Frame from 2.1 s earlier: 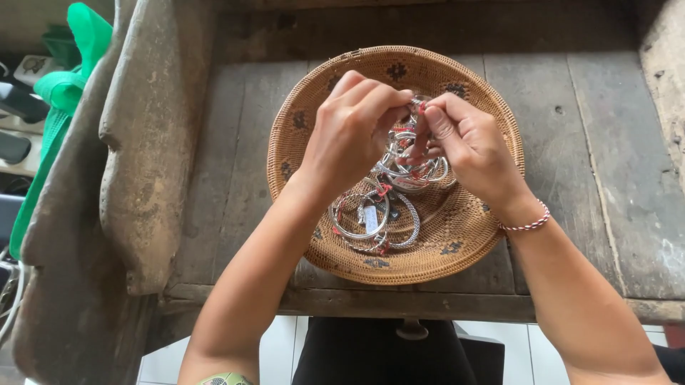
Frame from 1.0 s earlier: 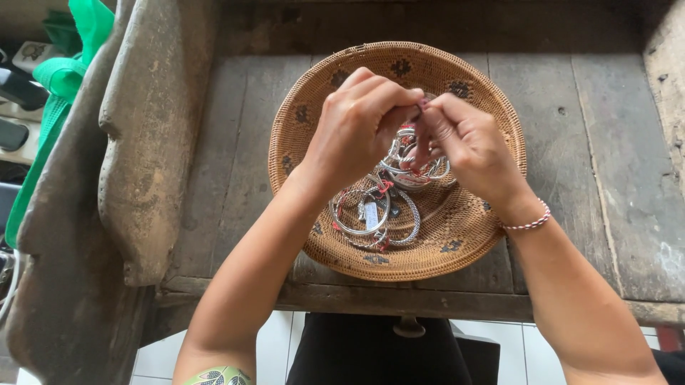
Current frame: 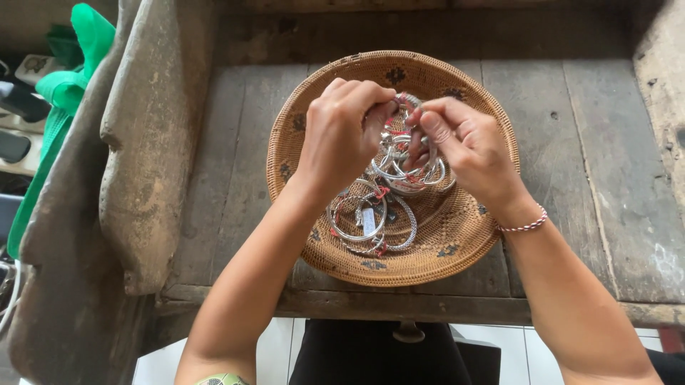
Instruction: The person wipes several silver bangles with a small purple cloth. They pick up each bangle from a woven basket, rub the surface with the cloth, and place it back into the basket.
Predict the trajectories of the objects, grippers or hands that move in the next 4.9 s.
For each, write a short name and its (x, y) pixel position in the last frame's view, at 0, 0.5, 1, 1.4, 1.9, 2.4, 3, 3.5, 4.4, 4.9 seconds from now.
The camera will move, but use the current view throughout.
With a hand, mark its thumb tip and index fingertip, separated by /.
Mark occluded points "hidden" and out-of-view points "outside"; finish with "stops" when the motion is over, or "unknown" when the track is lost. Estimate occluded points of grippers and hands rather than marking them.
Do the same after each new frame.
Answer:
twisted silver bangle with red tie: (400, 115) (400, 118) (399, 123) (401, 120) (402, 117) (407, 115) (443, 76) (421, 92) (421, 107) (421, 107)
engraved open silver cuff bangle: hidden hidden hidden hidden hidden hidden hidden (391, 129) (374, 94) (389, 89)
left hand: (391, 104)/(392, 100) (392, 106)/(391, 100) (394, 110)/(394, 98) (391, 109)/(394, 98) (391, 108)/(394, 97) (397, 104)/(397, 94) (358, 137)/(369, 96) (378, 132)/(390, 123) (345, 89)/(375, 75) (367, 85)/(385, 68)
right hand: (422, 120)/(410, 124) (421, 123)/(410, 130) (419, 124)/(406, 132) (421, 121)/(410, 131) (423, 117)/(413, 129) (428, 113)/(416, 125) (456, 88)/(447, 87) (432, 104)/(428, 99) (379, 177)/(378, 145) (380, 187)/(381, 176)

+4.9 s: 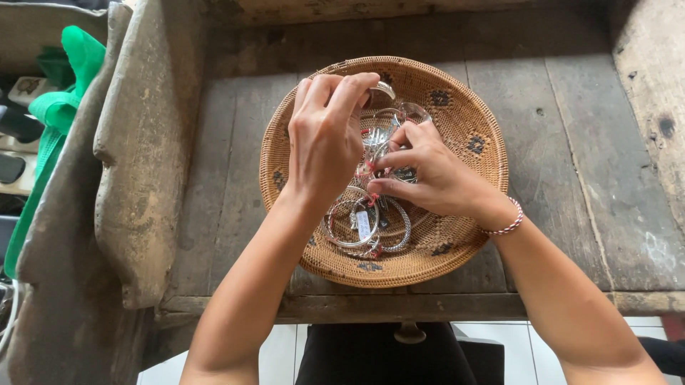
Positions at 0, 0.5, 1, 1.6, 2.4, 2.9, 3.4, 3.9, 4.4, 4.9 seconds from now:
engraved open silver cuff bangle: (378, 98) (362, 105) (380, 97) (417, 139) (418, 139) (428, 137) (428, 144) (429, 143) (424, 142) (421, 138)
small purple cloth: hidden hidden hidden hidden (411, 114) (423, 118) (400, 127) (425, 119) (431, 115) (428, 102)
smooth silver bangle with red tie: (394, 163) (400, 160) (377, 170) stops
left hand: (355, 95)/(372, 79) (341, 96)/(355, 94) (367, 97)/(366, 96) (403, 117)/(392, 135) (412, 125)/(403, 128) (430, 143)/(423, 113) (422, 127)/(421, 134) (430, 140)/(427, 115) (424, 131)/(417, 127) (426, 139)/(425, 101)
right hand: (374, 194)/(375, 182) (397, 153)/(402, 166) (400, 124)/(391, 116) (430, 104)/(414, 122) (412, 164)/(408, 127) (406, 155)/(412, 123) (399, 161)/(400, 132) (399, 158)/(406, 130) (406, 167)/(401, 121) (401, 167)/(400, 118)

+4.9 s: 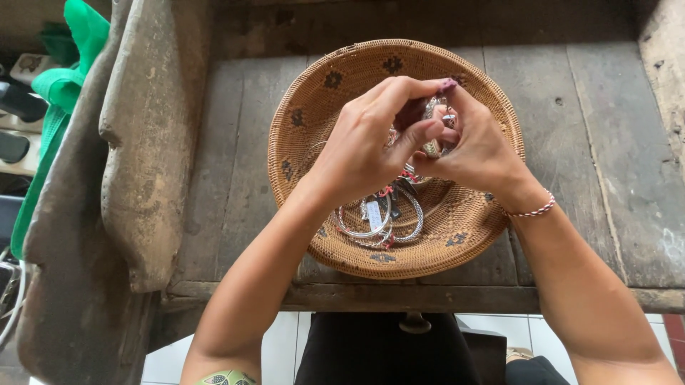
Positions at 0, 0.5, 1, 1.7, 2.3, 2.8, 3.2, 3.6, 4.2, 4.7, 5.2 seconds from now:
engraved open silver cuff bangle: (435, 126) (442, 108) (431, 136) (430, 134) (443, 113) (431, 138) (421, 143) (428, 132) (423, 143) stops
small purple cloth: (445, 87) (456, 88) (440, 98) (436, 96) (457, 119) (436, 96) (427, 105) (435, 97) (427, 100) (424, 101) (420, 100)
left hand: (441, 127)/(441, 86) (417, 121)/(442, 86) (422, 101)/(420, 107) (421, 104)/(407, 110) (439, 128)/(420, 131) (423, 108)/(407, 115) (420, 104)/(399, 122) (427, 115)/(405, 125) (423, 108)/(404, 123) stops
right hand: (412, 157)/(413, 105) (418, 145)/(431, 82) (407, 174)/(417, 114) (407, 170)/(419, 115) (413, 153)/(438, 98) (404, 169)/(421, 113) (399, 180)/(408, 101) (407, 164)/(427, 117) (400, 172)/(416, 127) (403, 179)/(405, 108) (405, 178)/(409, 124)

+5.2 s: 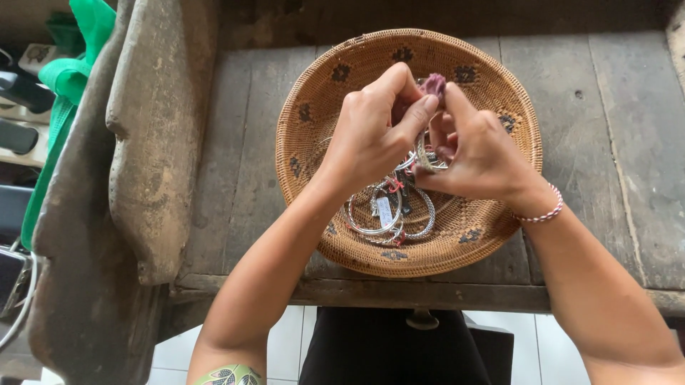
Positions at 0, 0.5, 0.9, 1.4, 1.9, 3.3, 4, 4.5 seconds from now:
engraved open silver cuff bangle: (430, 137) (429, 137) (428, 139) (444, 121) (446, 113) (448, 129) stops
small purple cloth: (433, 88) (428, 88) (425, 91) (430, 88) (411, 68) (439, 104) (438, 107) (434, 101)
left hand: (433, 101)/(414, 116) (433, 101)/(415, 113) (435, 101)/(413, 114) (437, 105)/(420, 110) (427, 86)/(406, 92) (414, 112)/(419, 103) (408, 120)/(419, 106) (419, 112)/(413, 104)
right hand: (415, 170)/(420, 114) (417, 174)/(434, 121) (414, 176)/(422, 115) (416, 159)/(453, 107) (415, 172)/(433, 82) (416, 170)/(413, 102) (411, 175)/(411, 115) (410, 170)/(418, 108)

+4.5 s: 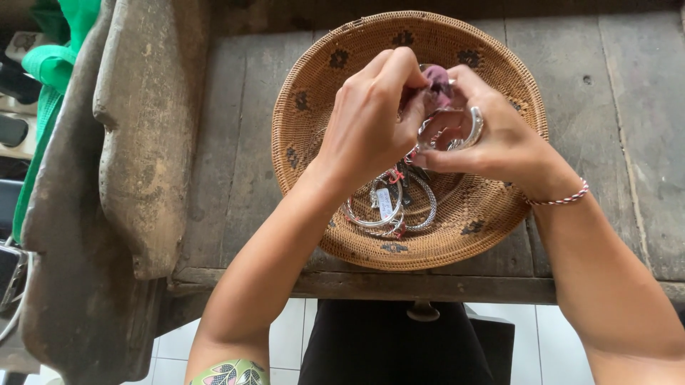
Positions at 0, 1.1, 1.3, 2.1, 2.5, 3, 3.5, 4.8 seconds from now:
small purple cloth: (438, 87) (435, 91) (426, 89) (432, 89) (432, 92) (432, 91) (427, 89) (424, 94)
left hand: (421, 98)/(415, 90) (417, 97)/(414, 92) (412, 97)/(398, 103) (414, 94)/(403, 95) stops

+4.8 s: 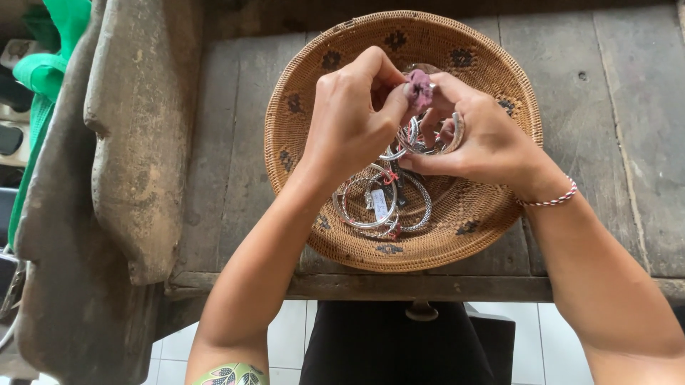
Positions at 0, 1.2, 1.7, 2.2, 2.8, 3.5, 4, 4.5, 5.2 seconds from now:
engraved open silver cuff bangle: (431, 118) (434, 119) (442, 109) (439, 118) (435, 120) (445, 110) (453, 99) (470, 82) (458, 80)
small purple cloth: (418, 92) (419, 94) (417, 90) (421, 92) (424, 92) (421, 91) (430, 94) (470, 115) (458, 115)
left hand: (406, 88)/(397, 97) (406, 89)/(399, 97) (403, 94)/(391, 103) (407, 88)/(394, 97) (411, 89)/(399, 96) (407, 96)/(390, 105) (414, 104)/(398, 107) (446, 145)/(451, 124) (474, 124)/(454, 114)
right hand: (400, 164)/(402, 95) (404, 163)/(403, 97) (409, 151)/(412, 80) (408, 158)/(405, 86) (405, 163)/(400, 90) (412, 153)/(411, 82) (424, 111)/(419, 79) (557, 48)/(436, 58) (488, 65)/(445, 63)

